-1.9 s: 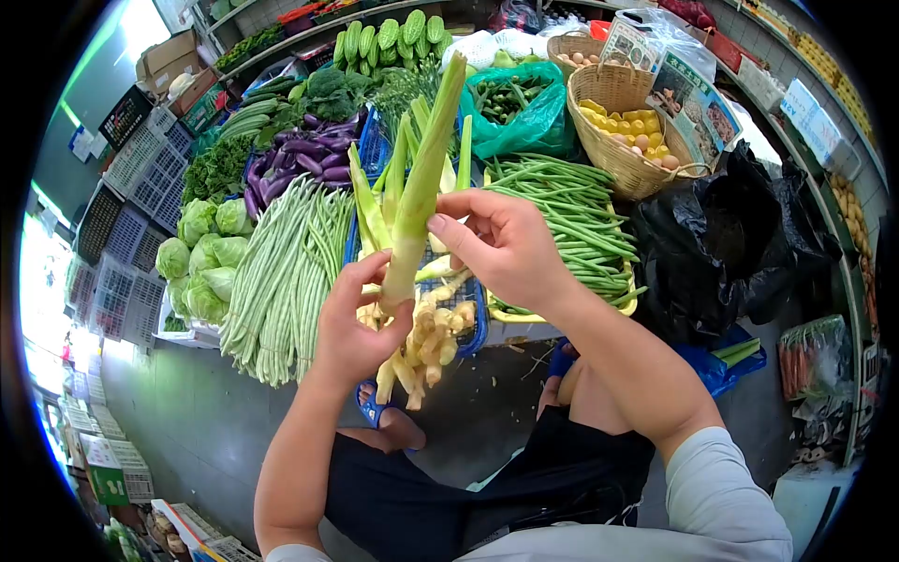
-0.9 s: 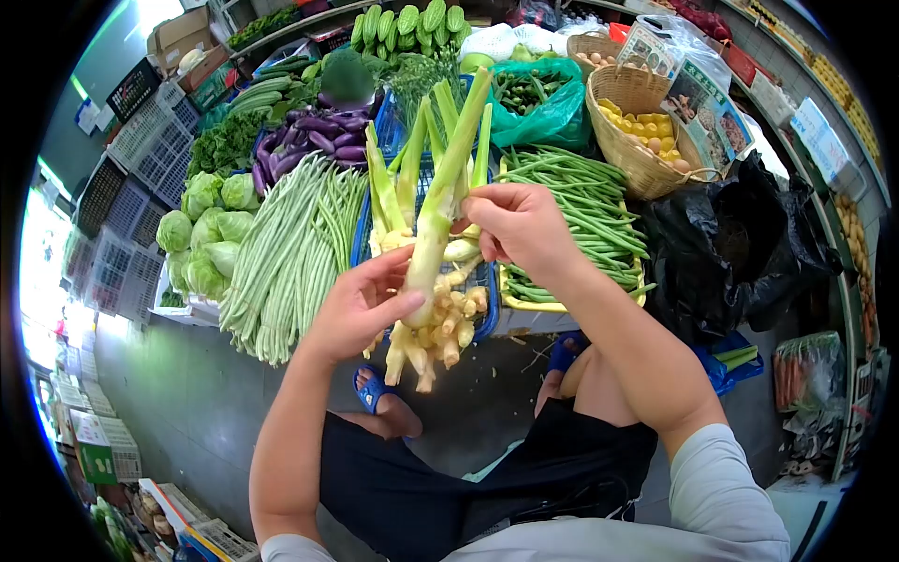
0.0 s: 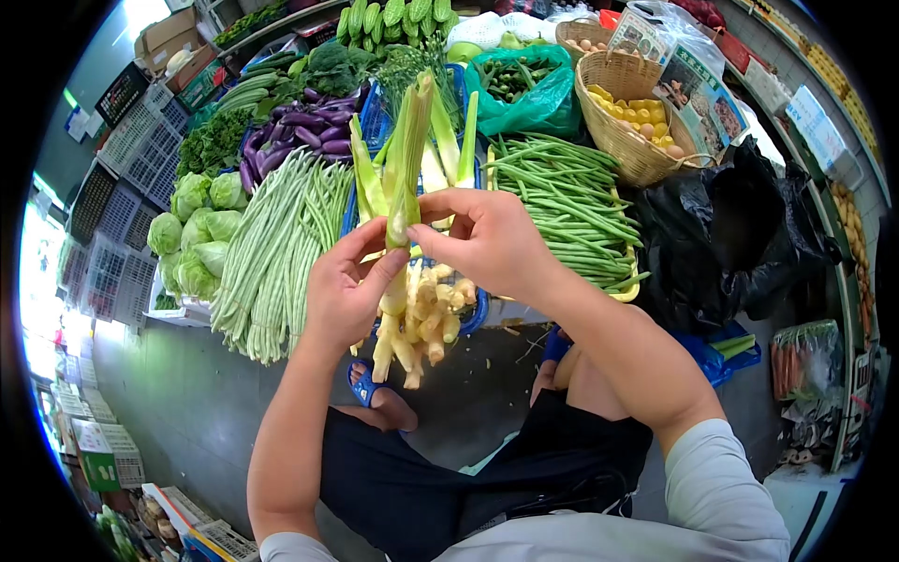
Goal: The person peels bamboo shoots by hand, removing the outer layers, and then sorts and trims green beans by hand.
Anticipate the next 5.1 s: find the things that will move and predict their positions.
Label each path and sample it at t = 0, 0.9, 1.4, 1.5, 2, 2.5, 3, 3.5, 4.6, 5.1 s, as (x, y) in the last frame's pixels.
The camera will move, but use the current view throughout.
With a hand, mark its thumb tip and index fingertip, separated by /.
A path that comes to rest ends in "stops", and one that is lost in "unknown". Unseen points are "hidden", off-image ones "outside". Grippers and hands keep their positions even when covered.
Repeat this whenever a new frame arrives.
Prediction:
slender green bamboo shoot: (405, 190) (420, 197) (426, 204) (425, 204) (425, 212) (429, 214) (414, 204) (417, 231) (412, 269) (440, 251)
left hand: (402, 255)/(396, 220) (403, 258)/(404, 226) (402, 260)/(414, 223) (401, 262)/(414, 224) (404, 266)/(420, 225) (408, 256)/(423, 238) (401, 258)/(381, 223) (408, 267)/(389, 231) (417, 300)/(406, 255) (422, 289)/(401, 224)
right hand: (418, 234)/(412, 213) (428, 228)/(420, 214) (433, 230)/(416, 212) (433, 225)/(418, 211) (436, 214)/(423, 199) (441, 219)/(429, 199) (513, 126)/(501, 123) (430, 245)/(422, 203) (434, 273)/(445, 266) (462, 189)/(478, 197)

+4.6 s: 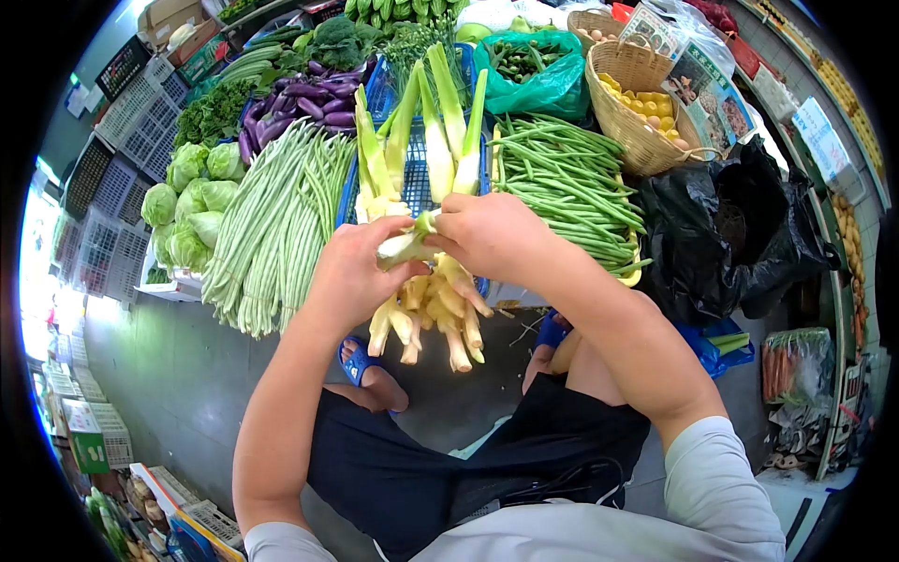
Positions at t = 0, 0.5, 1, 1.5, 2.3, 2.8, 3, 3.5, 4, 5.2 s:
slender green bamboo shoot: (414, 239) (446, 221) (434, 152) (415, 143) (350, 120) (420, 151) (412, 141) stops
thick white-based bamboo shoot: (374, 155) (374, 155) (374, 155) (374, 155) (374, 155) (374, 155) (374, 155) (374, 155) (374, 155) (370, 135)
small thin bamboo shoot: (448, 217) (448, 217) (448, 217) (448, 217) (418, 221) (403, 223) (407, 222) (427, 156) (433, 155) (434, 172)
curled green bamboo husk: hidden hidden (775, 279) (732, 345) hidden hidden hidden hidden hidden hidden
left hand: (419, 271)/(409, 224) (425, 258)/(408, 189) (395, 220)/(385, 179) (385, 215)/(366, 176) (375, 197)/(332, 153) (366, 238)/(349, 214) (369, 239)/(361, 225) (347, 183)/(315, 158) (350, 215)/(333, 194) (398, 143)/(379, 130)
right hand: (437, 244)/(449, 237) (472, 158)/(487, 169) (768, 296)/(760, 292) (752, 340)/(748, 337) (379, 213)/(381, 175) (411, 172)/(432, 158) (408, 177)/(417, 160) (404, 168)/(424, 158) (428, 157)/(443, 129) (462, 162)/(475, 154)

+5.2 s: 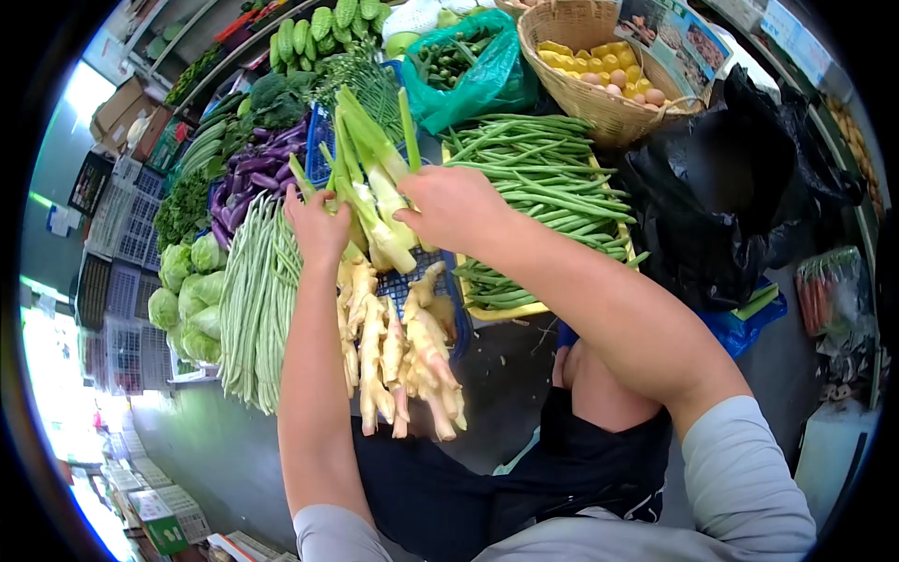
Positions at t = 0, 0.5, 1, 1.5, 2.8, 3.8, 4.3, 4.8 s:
thick white-based bamboo shoot: (315, 204) (318, 175) (250, 243) (258, 270) (299, 275) (287, 286) (296, 290) (279, 294)
left hand: (345, 201)/(324, 193) (334, 191)/(314, 193) (257, 265)/(261, 243) (288, 316)/(306, 272) (349, 349)/(319, 302) (334, 353)/(312, 309) (345, 359)/(318, 314) (312, 344)/(312, 306)
right hand: (399, 217)/(413, 199) (396, 227)/(405, 208) (339, 312)/(337, 252) (312, 303)/(316, 314) (334, 306)/(346, 286) (342, 267)/(352, 266) (333, 325)/(343, 296) (327, 317)/(336, 305)

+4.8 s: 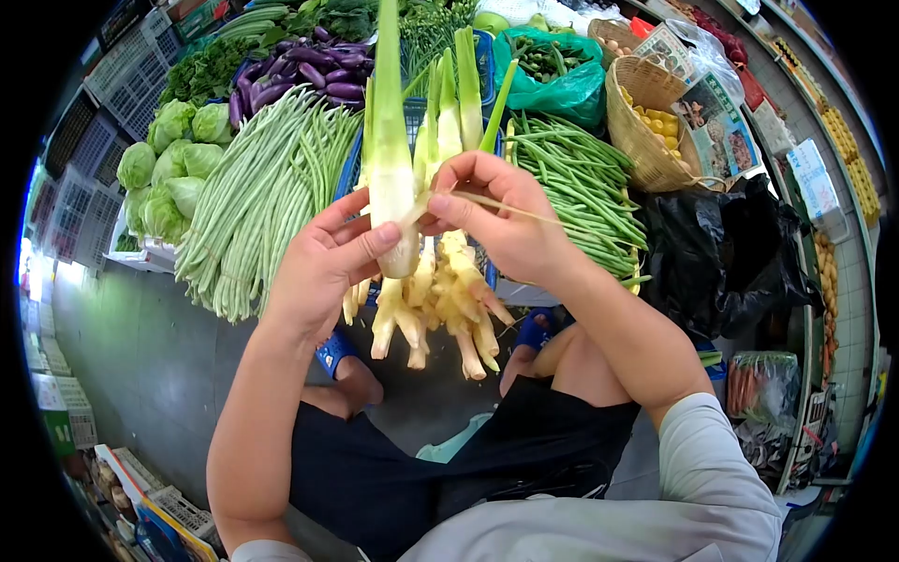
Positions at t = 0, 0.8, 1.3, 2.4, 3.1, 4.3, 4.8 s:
thick white-based bamboo shoot: (391, 155) (407, 163) (448, 173) (441, 183) (457, 208) (442, 197) (444, 203)
bunch of long green bamboo husks: hidden hidden hidden hidden (499, 145) (486, 131) (494, 122)
left hand: (394, 225)/(380, 194) (399, 245)/(390, 203) (423, 265)/(400, 202) (423, 280)/(415, 228) (429, 306)/(449, 259) (445, 264)/(415, 212) (423, 253)/(437, 221)
right hand: (434, 202)/(439, 196) (472, 167)/(461, 162) (460, 179)/(440, 180) (476, 164)/(459, 166) (474, 182)/(448, 186) (470, 157)/(459, 159) (490, 141)/(493, 146)

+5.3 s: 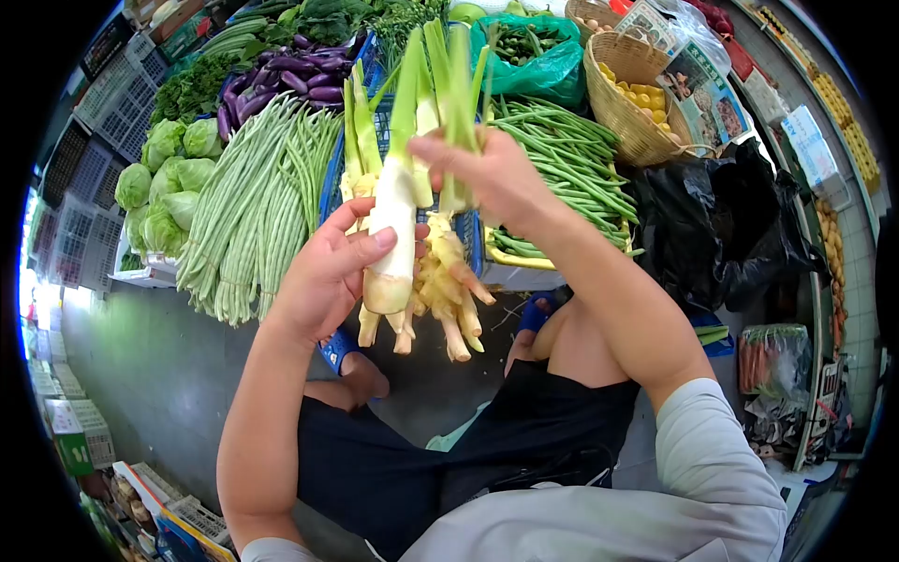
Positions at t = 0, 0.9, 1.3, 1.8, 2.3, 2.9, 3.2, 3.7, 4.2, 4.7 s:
thick white-based bamboo shoot: (396, 183) (441, 145) (443, 142) (443, 142) (443, 142) (443, 142) (443, 142) hidden hidden hidden
short yellow-green bamboo shoot: (351, 140) (351, 140) (351, 140) (351, 140) (351, 140) (352, 130) (353, 124) (410, 143) (397, 166) (380, 193)
narrow tapered bamboo shoot: (367, 133) (367, 133) (367, 133) (373, 119) (402, 105) (412, 114) (419, 114) hidden hidden hidden
bunch of long green bamboo husks: (458, 119) (453, 93) (459, 97) (512, 105) (515, 101) (513, 111) (495, 119) (460, 101) (429, 101) (424, 103)
left hand: (387, 230)/(390, 203) (326, 191)/(317, 179) (343, 140)/(329, 150) (381, 144)/(353, 145) (387, 121)/(359, 113) (372, 135)/(358, 119) (353, 126)/(338, 117) (397, 156)/(393, 124) (406, 238)/(389, 201) (374, 241)/(377, 212)
right hand: (412, 149)/(425, 161) (440, 134)/(463, 131) (443, 142)/(458, 131) (494, 145)/(502, 135) (492, 145)/(501, 134) (486, 155)/(490, 145) (474, 164)/(482, 151) (430, 162)/(423, 154) (417, 174)/(407, 172) (408, 177)/(397, 175)

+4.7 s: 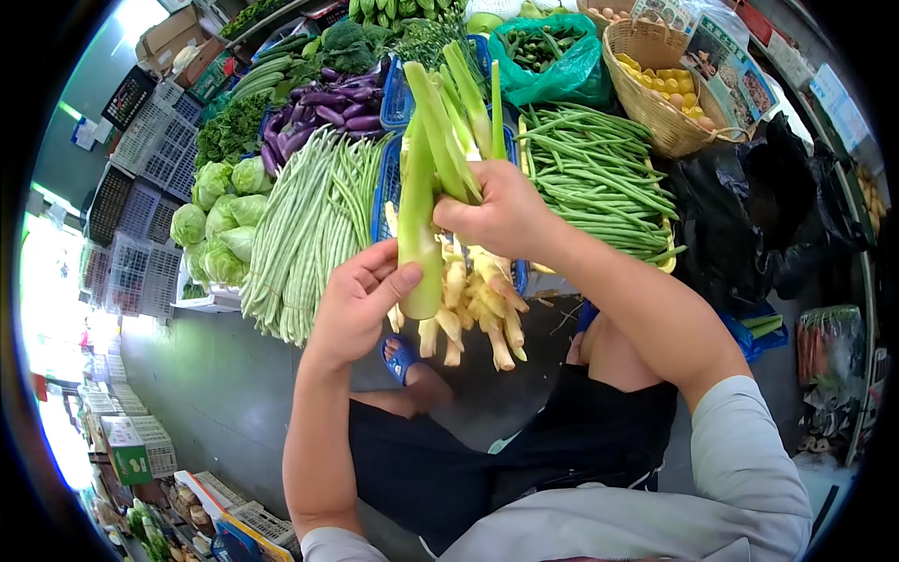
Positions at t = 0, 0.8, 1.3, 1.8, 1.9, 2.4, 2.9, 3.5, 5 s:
short yellow-green bamboo shoot: (417, 225) (421, 218) (434, 246) (435, 225) (440, 215) (437, 218) (442, 229) (414, 220) (372, 219)
bunch of long green bamboo husks: (444, 138) (450, 135) (460, 134) (463, 127) (469, 123) (465, 123) (490, 99) (477, 141) (446, 162)
left hand: (415, 271)/(417, 242) (421, 259)/(413, 225) (418, 281)/(444, 243) (451, 279)/(441, 225) (465, 273)/(428, 228) (430, 259)/(434, 235) (422, 256)/(439, 246) (389, 240)/(429, 225) (366, 223)/(383, 220)
right hand: (438, 210)/(431, 207) (446, 197)/(444, 192) (454, 209)/(447, 216) (454, 202)/(456, 204) (457, 196)/(456, 199) (454, 187)/(450, 187) (472, 150)/(479, 159) (442, 205)/(444, 190) (432, 244)/(438, 224)

